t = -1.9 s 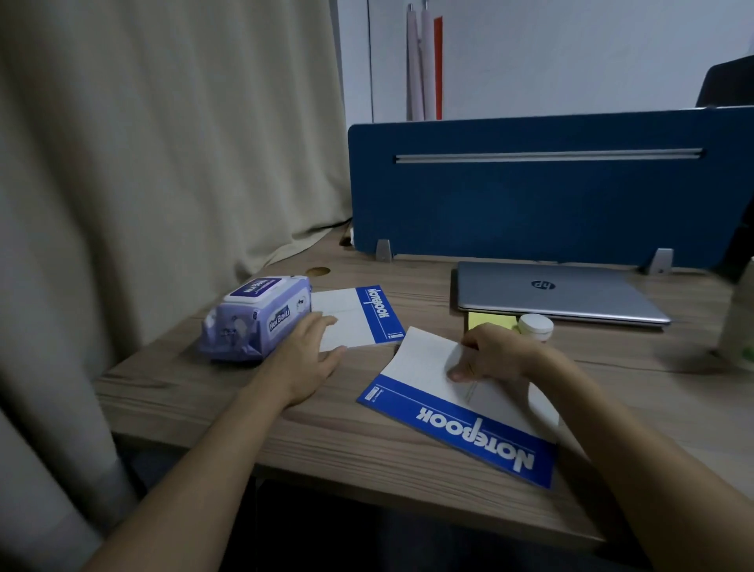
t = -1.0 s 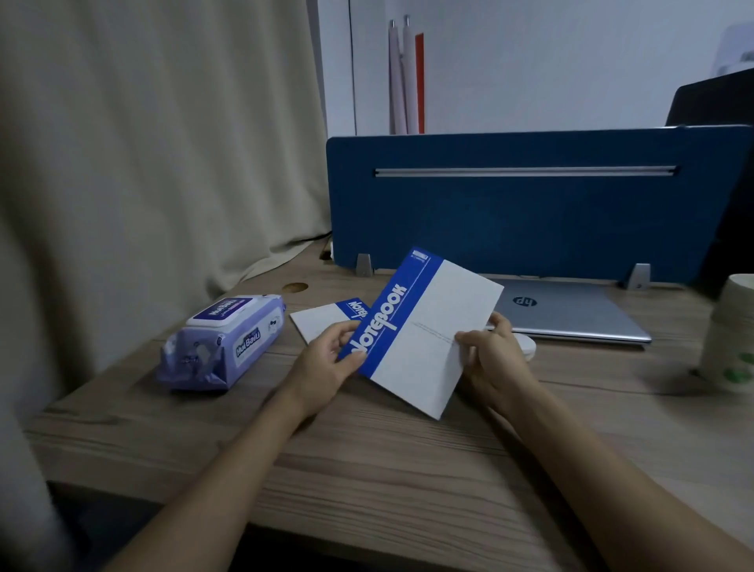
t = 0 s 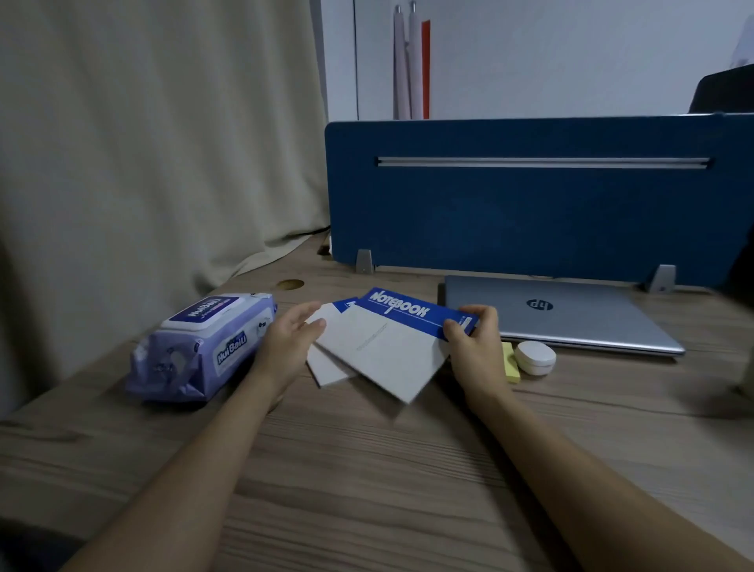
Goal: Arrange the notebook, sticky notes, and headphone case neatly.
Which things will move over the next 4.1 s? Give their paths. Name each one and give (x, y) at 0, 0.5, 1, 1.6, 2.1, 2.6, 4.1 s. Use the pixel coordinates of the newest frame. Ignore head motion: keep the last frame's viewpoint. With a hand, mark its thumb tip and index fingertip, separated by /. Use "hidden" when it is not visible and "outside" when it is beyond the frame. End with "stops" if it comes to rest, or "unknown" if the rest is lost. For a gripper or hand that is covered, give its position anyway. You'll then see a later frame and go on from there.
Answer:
blue and white notebook: (395, 340) (348, 337) (370, 339) (393, 307) (406, 294) (412, 293) (419, 294)
blue and white notebook: (335, 349) (343, 340) (367, 343) hidden hidden hidden hidden
left hand: (321, 319)/(322, 303) (336, 342)/(338, 314) (363, 377)/(356, 332) (352, 326)/(351, 316) (368, 311)/(368, 304) (375, 319)/(378, 302) (465, 322)/(459, 304)
right hand: (450, 319)/(461, 309) (375, 350)/(387, 338) (409, 360)/(415, 354) (414, 341)/(419, 322) (428, 317)/(430, 310) (429, 331)/(435, 324) (599, 335)/(599, 322)

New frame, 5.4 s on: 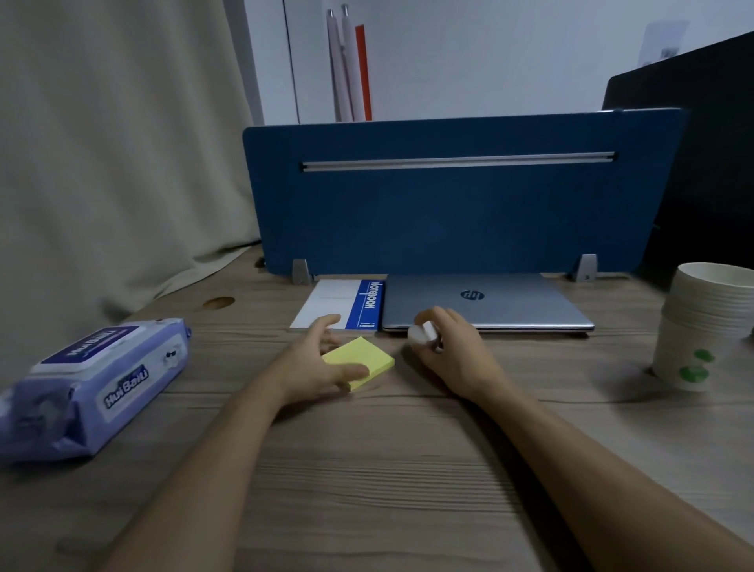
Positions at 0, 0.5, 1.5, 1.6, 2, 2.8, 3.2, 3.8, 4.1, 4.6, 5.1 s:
yellow sticky note pad: (359, 361) (333, 317) (345, 299) stops
white headphone case: (423, 335) (421, 328) (374, 293) (368, 298) (361, 308) stops
purple wet wipes pack: (92, 387) (92, 387) (92, 387) (92, 387) (92, 387) (92, 387) (92, 387) (156, 354) (213, 328) (277, 291) (289, 281)
left hand: (366, 370)/(340, 314) (342, 339)/(312, 294) (335, 309)/(339, 272) (329, 309)/(338, 273) (328, 305)/(340, 276) (258, 386)/(273, 338) (153, 444)/(137, 378) (147, 397)/(111, 344) (221, 363)/(186, 313) (289, 314)/(262, 274) (305, 299)/(280, 264)
right hand: (412, 343)/(415, 324) (413, 338)/(418, 318) (378, 298)/(376, 286) (376, 305)/(369, 293) (363, 312)/(358, 292) (352, 384)/(350, 346) (297, 448)/(296, 401) (310, 391)/(319, 359) (321, 356)/(327, 335) (342, 323)/(344, 305) (345, 311)/(348, 295)

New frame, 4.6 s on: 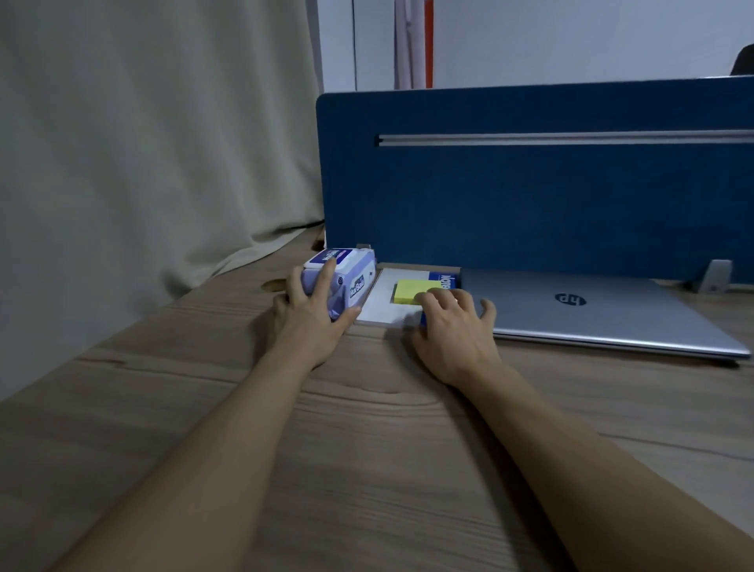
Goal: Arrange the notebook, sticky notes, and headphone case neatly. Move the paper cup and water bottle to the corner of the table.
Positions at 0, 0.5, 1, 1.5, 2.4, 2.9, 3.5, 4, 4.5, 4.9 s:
stack of paper cups: outside outside outside outside outside outside (717, 254) (725, 257) stops
left hand: (356, 306)/(328, 259) (371, 290)/(346, 249) (429, 338)/(411, 287) (652, 453)/(615, 370) (688, 379)/(664, 329) (668, 338)/(646, 317) (661, 317)/(637, 310) (669, 322)/(643, 317) outside outside
right hand: (417, 321)/(419, 301) (419, 307)/(422, 289) (486, 347)/(487, 326) (753, 462)/(746, 427) outside outside (712, 316)/(698, 282) (732, 328)/(721, 294) outside outside

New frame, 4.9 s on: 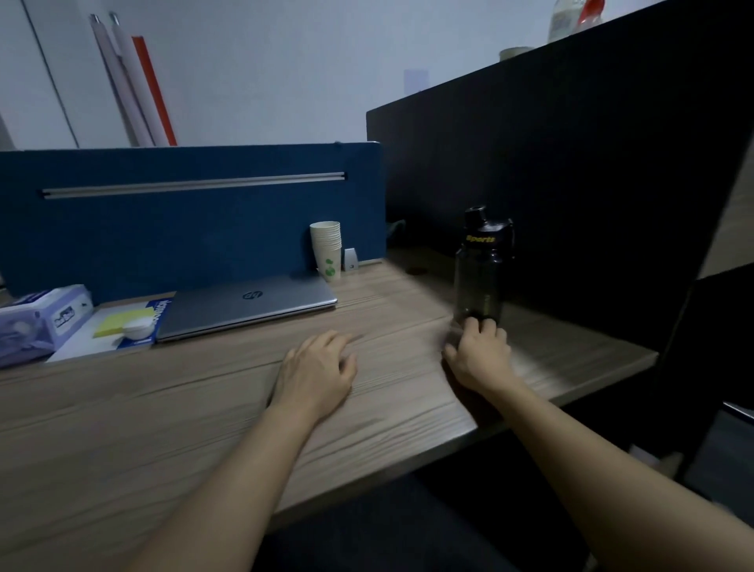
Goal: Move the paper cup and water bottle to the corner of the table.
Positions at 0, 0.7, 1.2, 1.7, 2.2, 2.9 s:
dark sports water bottle: (481, 271) (470, 270) (410, 261) (374, 251) (363, 239) (359, 236)
left hand: (351, 355)/(352, 338) (333, 336)/(333, 316) (316, 312)/(314, 295) (309, 294)/(311, 293) (311, 287)/(309, 289) (311, 287)/(308, 288)
right hand: (448, 344)/(468, 326) (459, 310)/(490, 290) (405, 302)/(427, 283) (370, 288)/(389, 272) (361, 275)/(378, 262) (359, 271)/(374, 265)

